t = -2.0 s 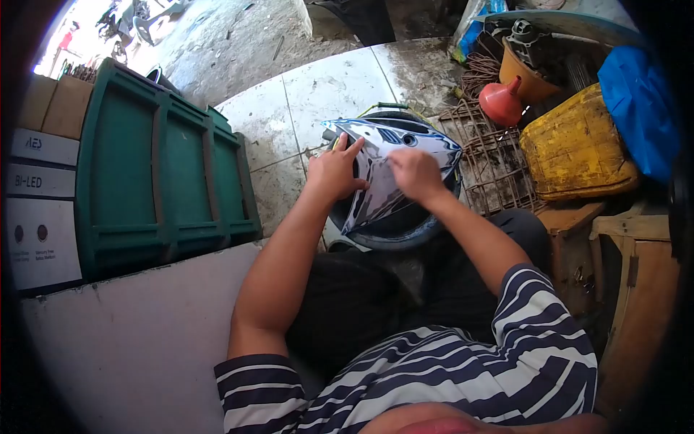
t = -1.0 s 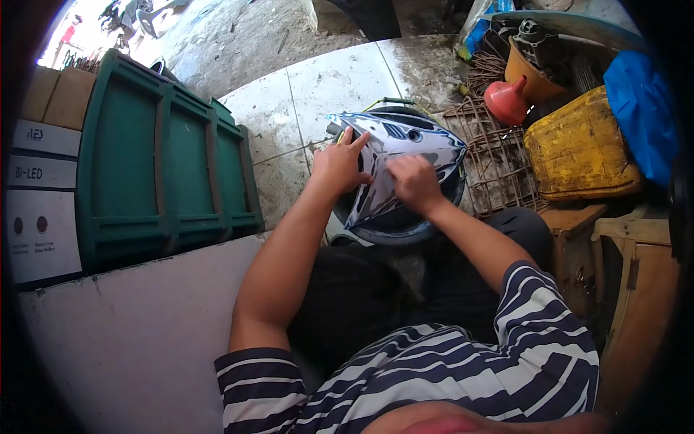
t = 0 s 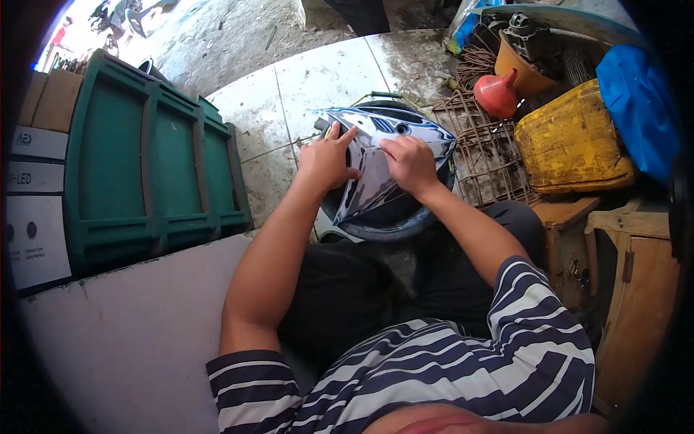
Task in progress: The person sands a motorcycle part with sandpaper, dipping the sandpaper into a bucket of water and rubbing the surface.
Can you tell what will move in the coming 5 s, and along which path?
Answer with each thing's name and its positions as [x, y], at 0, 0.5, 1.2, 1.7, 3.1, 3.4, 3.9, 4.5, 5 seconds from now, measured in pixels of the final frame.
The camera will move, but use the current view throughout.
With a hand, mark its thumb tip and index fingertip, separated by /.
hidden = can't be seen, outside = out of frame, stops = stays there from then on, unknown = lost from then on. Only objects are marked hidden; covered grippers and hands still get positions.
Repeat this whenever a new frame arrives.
small folded piece of sandpaper: [383, 149] [376, 156] [389, 144] [378, 153] [376, 154] [381, 150] [371, 167] [404, 127] [376, 142]
right hand: [386, 156]/[382, 153] [384, 156]/[383, 157] [387, 144]/[388, 144] [383, 156]/[382, 156] [382, 155]/[378, 156] [381, 152]/[382, 152] [377, 166]/[375, 165] [402, 128]/[405, 129] [383, 154]/[378, 150]

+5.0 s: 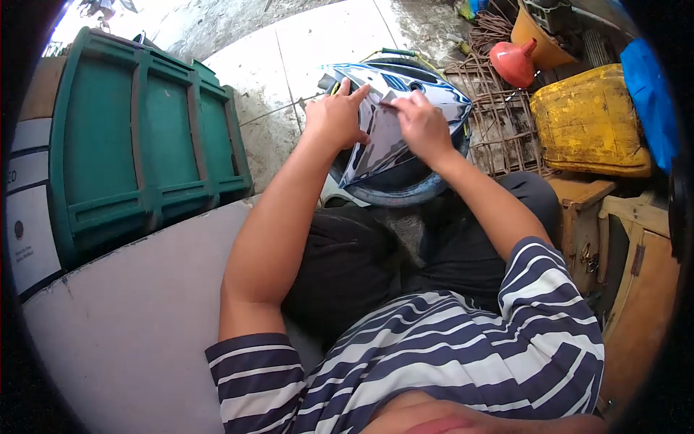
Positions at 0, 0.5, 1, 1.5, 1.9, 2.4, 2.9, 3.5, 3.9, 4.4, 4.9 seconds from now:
small folded piece of sandpaper: [388, 100] [395, 101] [396, 95] [391, 112] [387, 111] [385, 115] [392, 106] [386, 111] [397, 99] [393, 102] [390, 106]
right hand: [395, 113]/[390, 108] [392, 106]/[396, 110] [401, 101]/[403, 97] [388, 123]/[389, 117] [391, 126]/[386, 121] [395, 125]/[383, 119] [398, 116]/[392, 112] [391, 127]/[381, 119] [403, 113]/[394, 104] [402, 115]/[391, 108] [399, 121]/[389, 114]

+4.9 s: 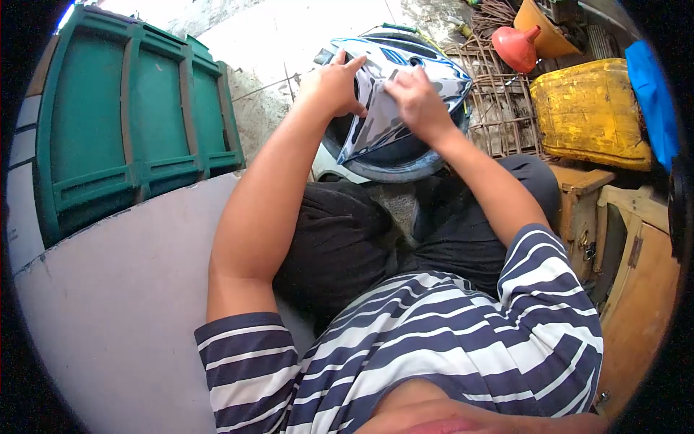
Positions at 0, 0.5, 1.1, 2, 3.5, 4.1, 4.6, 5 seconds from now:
small folded piece of sandpaper: [390, 78] [388, 84] [393, 77] [403, 70] [385, 82] [384, 86] [409, 65] [397, 69]
right hand: [399, 94]/[389, 86] [390, 103]/[384, 99] [400, 89]/[397, 85] [402, 85]/[400, 82] [388, 98]/[384, 93] [386, 101]/[386, 100] [408, 79]/[407, 79] [401, 80]/[398, 80]

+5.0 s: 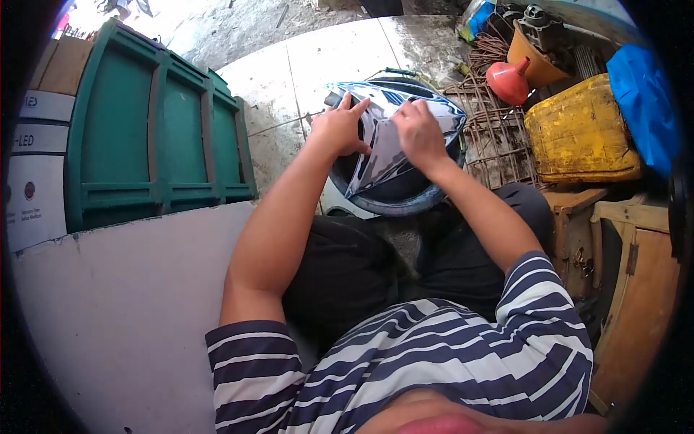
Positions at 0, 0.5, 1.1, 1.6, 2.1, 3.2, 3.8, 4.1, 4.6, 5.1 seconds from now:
small folded piece of sandpaper: [397, 112] [405, 111] [401, 110] [384, 125] [391, 119] [401, 110] [393, 117] [390, 122] [398, 112] [397, 114]
right hand: [400, 122]/[398, 121] [405, 119]/[406, 120] [403, 120]/[402, 119] [389, 138]/[388, 136] [396, 129]/[397, 129] [400, 125]/[399, 123] [396, 129]/[396, 127] [390, 131]/[391, 131] [398, 126]/[397, 125] [399, 125]/[397, 122]

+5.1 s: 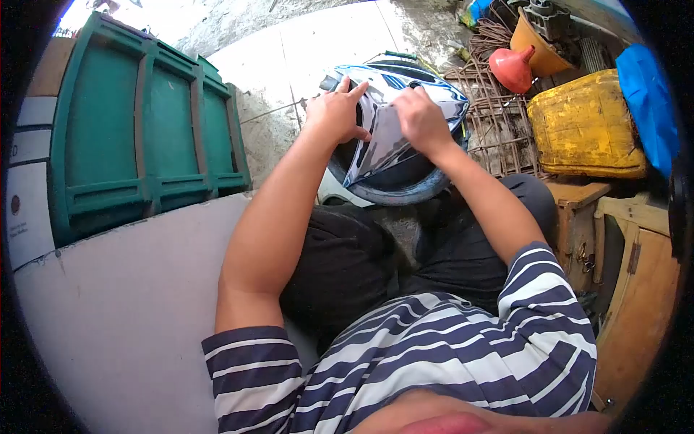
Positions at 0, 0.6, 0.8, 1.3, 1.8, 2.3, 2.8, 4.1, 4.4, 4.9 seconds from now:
small folded piece of sandpaper: [398, 99] [400, 100] [390, 110] [386, 114] [387, 108] [396, 100] [402, 95] [397, 96] [399, 93] [383, 111]
right hand: [400, 111]/[398, 107] [399, 112]/[399, 112] [394, 121]/[393, 120] [392, 120]/[393, 122] [396, 112]/[394, 115] [397, 111]/[397, 113] [404, 105]/[404, 106] [398, 103]/[401, 105] [402, 99]/[403, 103] [389, 120]/[389, 120]

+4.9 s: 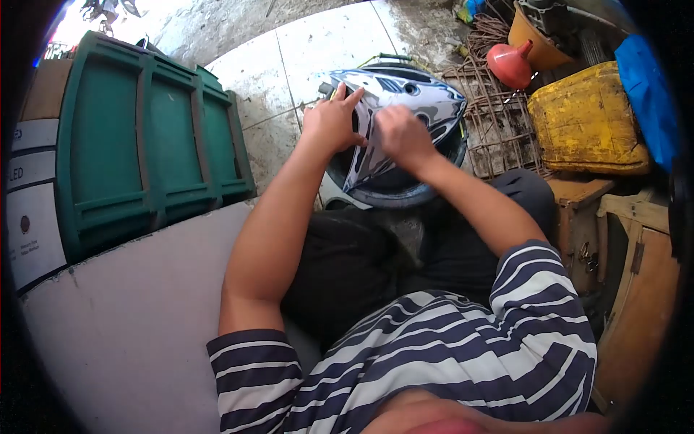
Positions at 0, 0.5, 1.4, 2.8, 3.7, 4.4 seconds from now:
small folded piece of sandpaper: [378, 116] [382, 113] [378, 118] [380, 118] [380, 118] [389, 104]
right hand: [384, 124]/[385, 124] [386, 123]/[386, 120] [383, 122]/[386, 125] [384, 125]/[383, 126] [385, 125]/[386, 125] [391, 112]/[392, 112]

